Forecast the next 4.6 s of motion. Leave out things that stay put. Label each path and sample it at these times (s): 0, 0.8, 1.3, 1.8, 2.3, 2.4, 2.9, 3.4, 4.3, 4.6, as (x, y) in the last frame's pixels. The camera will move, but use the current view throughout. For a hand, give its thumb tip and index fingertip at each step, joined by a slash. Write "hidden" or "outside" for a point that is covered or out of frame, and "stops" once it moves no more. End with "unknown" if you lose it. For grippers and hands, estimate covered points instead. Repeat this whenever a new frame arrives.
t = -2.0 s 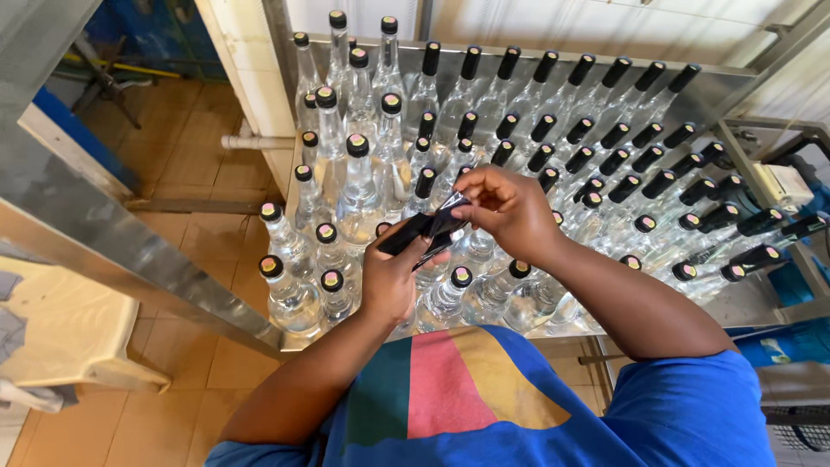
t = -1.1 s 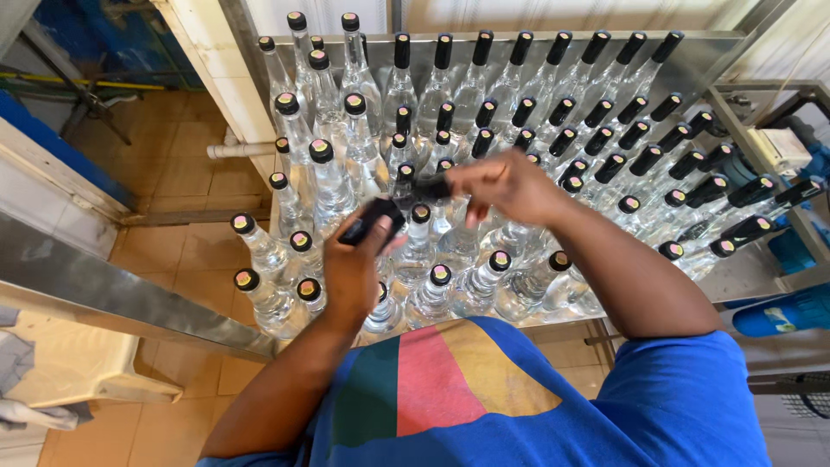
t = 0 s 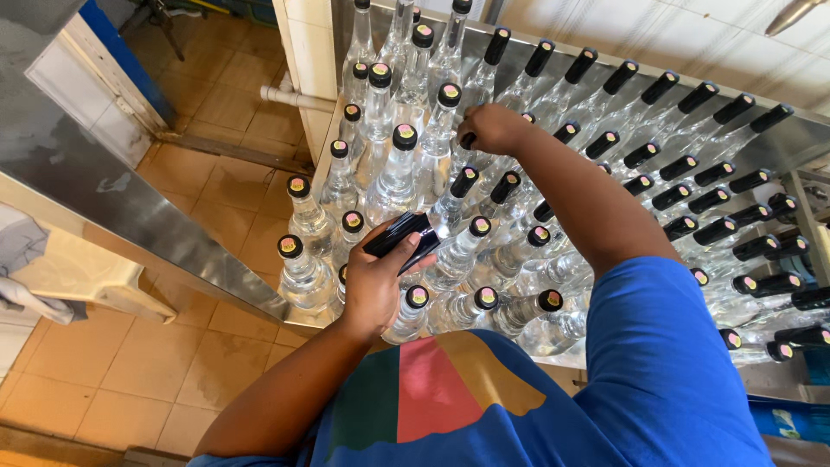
stack of black shrink sleeves: (402, 240) (420, 253) (487, 288) (467, 296) (417, 258) (411, 255) (414, 256) (410, 255) (498, 328) (584, 386)
black shrink sleeve: hidden hidden (525, 299) (502, 307) (529, 149) (524, 146) (515, 150) (511, 144) (520, 157) (520, 157)
left hand: (417, 234)/(412, 220) (441, 252)/(433, 239) (510, 309)/(514, 284) (473, 304)/(494, 281) (433, 259)/(435, 238) (429, 258)/(430, 236) (429, 257)/(427, 236) (426, 258)/(425, 236) (530, 349)/(528, 329) (605, 417)/(614, 390)
right hand: (469, 151)/(462, 141) (488, 161)/(487, 144) (529, 300)/(543, 297) (527, 323)/(518, 299) (547, 164)/(541, 150) (533, 154)/(533, 141) (509, 154)/(504, 141) (504, 164)/(509, 140) (540, 353)/(550, 353) (628, 412)/(633, 414)

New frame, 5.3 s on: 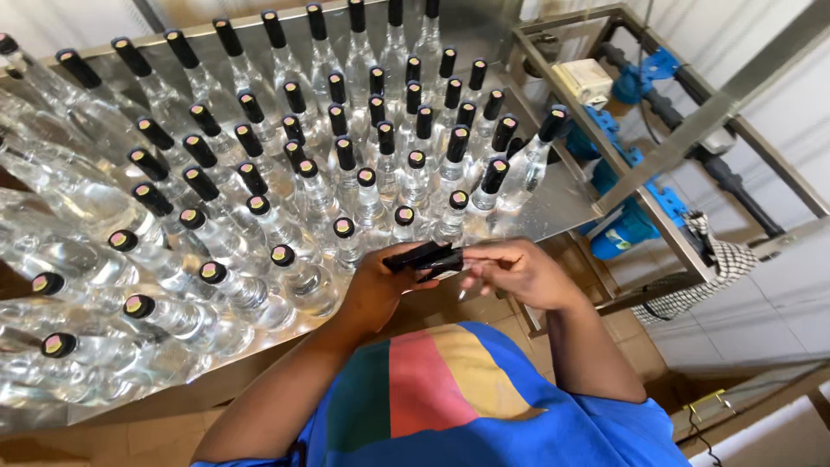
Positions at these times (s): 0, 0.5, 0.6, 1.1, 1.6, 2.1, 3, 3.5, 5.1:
stack of black shrink sleeves: (418, 257) (391, 216) (387, 217) (379, 218) (393, 224) (389, 224) (379, 231) (405, 210) (456, 138)
black shrink sleeve: (445, 265) (477, 192) (472, 193) (470, 183) (471, 187) (467, 197) stops
left hand: (432, 266)/(435, 243) (403, 221)/(402, 207) (398, 221)/(398, 208) (389, 223)/(391, 208) (404, 227)/(407, 213) (398, 228)/(401, 213) (391, 234)/(393, 220) (420, 211)/(412, 202) (472, 135)/(453, 133)
right hand: (478, 269)/(460, 251) (495, 192)/(491, 185) (481, 187)/(477, 180) (457, 208)/(463, 158) (445, 201)/(474, 188) (452, 211)/(468, 191) (452, 214)/(488, 187) (546, 227)/(557, 206) (603, 73)/(598, 76)

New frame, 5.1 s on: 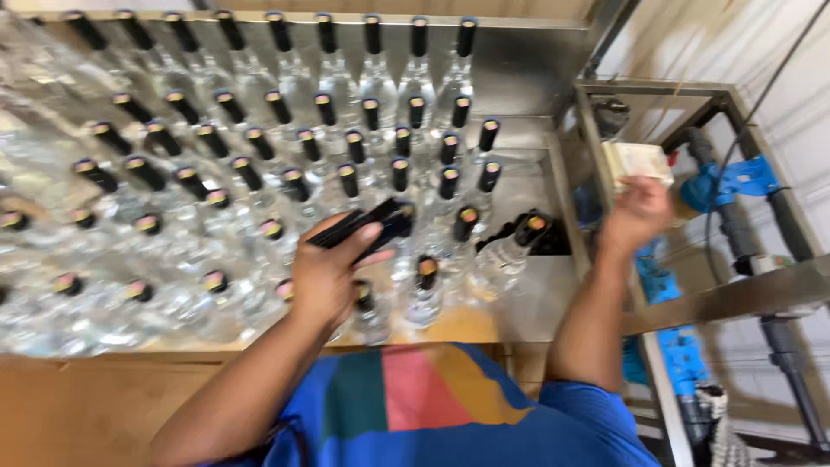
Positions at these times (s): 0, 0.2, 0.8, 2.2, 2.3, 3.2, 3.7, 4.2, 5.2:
stack of black shrink sleeves: (363, 227) (364, 242) (203, 255) (147, 243) (144, 243) (135, 250) (172, 256) (167, 269) (123, 239)
black shrink sleeve: hidden hidden (247, 261) (372, 222) (368, 219) (355, 223) hidden hidden (240, 246)
black shrink sleeve: hidden hidden hidden hidden hidden hidden hidden (204, 268) (284, 218)
left hand: (379, 231)/(367, 218) (379, 247)/(371, 231) (219, 270)/(231, 244) (144, 253)/(167, 228) (143, 253)/(165, 228) (140, 257)/(152, 235) (177, 265)/(188, 249) (181, 285)/(191, 260) (116, 249)/(137, 221)
right hand: (640, 181)/(631, 183) (457, 257)/(465, 239) (237, 266)/(252, 264) (377, 221)/(378, 209) (375, 222)/(376, 207) (341, 243)/(347, 203) (216, 253)/(226, 228) (188, 270)/(194, 257) (291, 222)/(287, 206)

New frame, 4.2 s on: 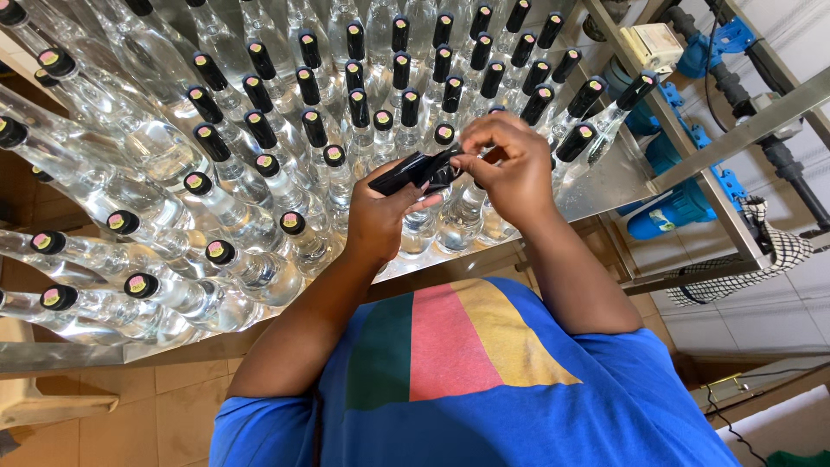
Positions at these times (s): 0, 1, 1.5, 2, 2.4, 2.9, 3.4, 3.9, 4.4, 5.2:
stack of black shrink sleeves: (405, 174) (348, 161) (346, 160) (351, 162) (355, 166) (354, 169) (393, 181) (424, 186) (429, 192) (379, 163)
black shrink sleeve: (444, 162) (454, 121) (442, 131) (444, 131) (443, 133) (438, 144) stops
black shrink sleeve: hidden hidden hidden hidden hidden hidden (431, 175) (470, 181) (473, 197) (488, 167)
left hand: (429, 182)/(422, 162) (359, 165)/(344, 146) (358, 164)/(347, 147) (364, 164)/(354, 150) (369, 166)/(364, 152) (371, 169)/(362, 154) (417, 183)/(412, 168) (447, 191)/(451, 172) (443, 198)/(450, 175) (387, 169)/(378, 152)
right hand: (450, 158)/(460, 141) (474, 117)/(466, 103) (448, 143)/(429, 131) (447, 149)/(435, 123) (451, 149)/(432, 122) (438, 158)/(430, 130) (431, 175)/(432, 164) (473, 175)/(502, 156) (505, 210)/(495, 191) (497, 161)/(495, 154)

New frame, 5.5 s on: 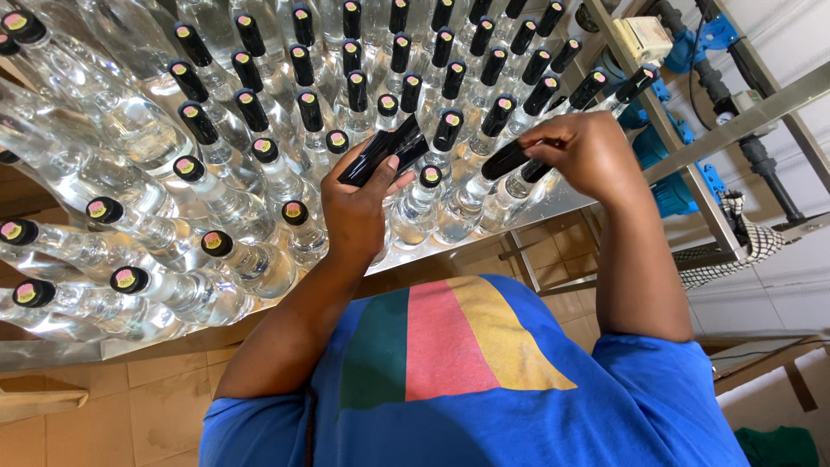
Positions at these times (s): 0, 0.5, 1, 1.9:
stack of black shrink sleeves: (384, 152) (389, 148) (399, 160) (368, 206)
black shrink sleeve: (504, 160) (488, 169) (485, 181) hidden
left hand: (394, 158)/(383, 138) (400, 154)/(388, 134) (413, 166)/(400, 151) (388, 207)/(393, 184)
right hand: (524, 149)/(524, 141) (494, 184)/(487, 175) (457, 164)/(459, 131) (454, 214)/(442, 190)

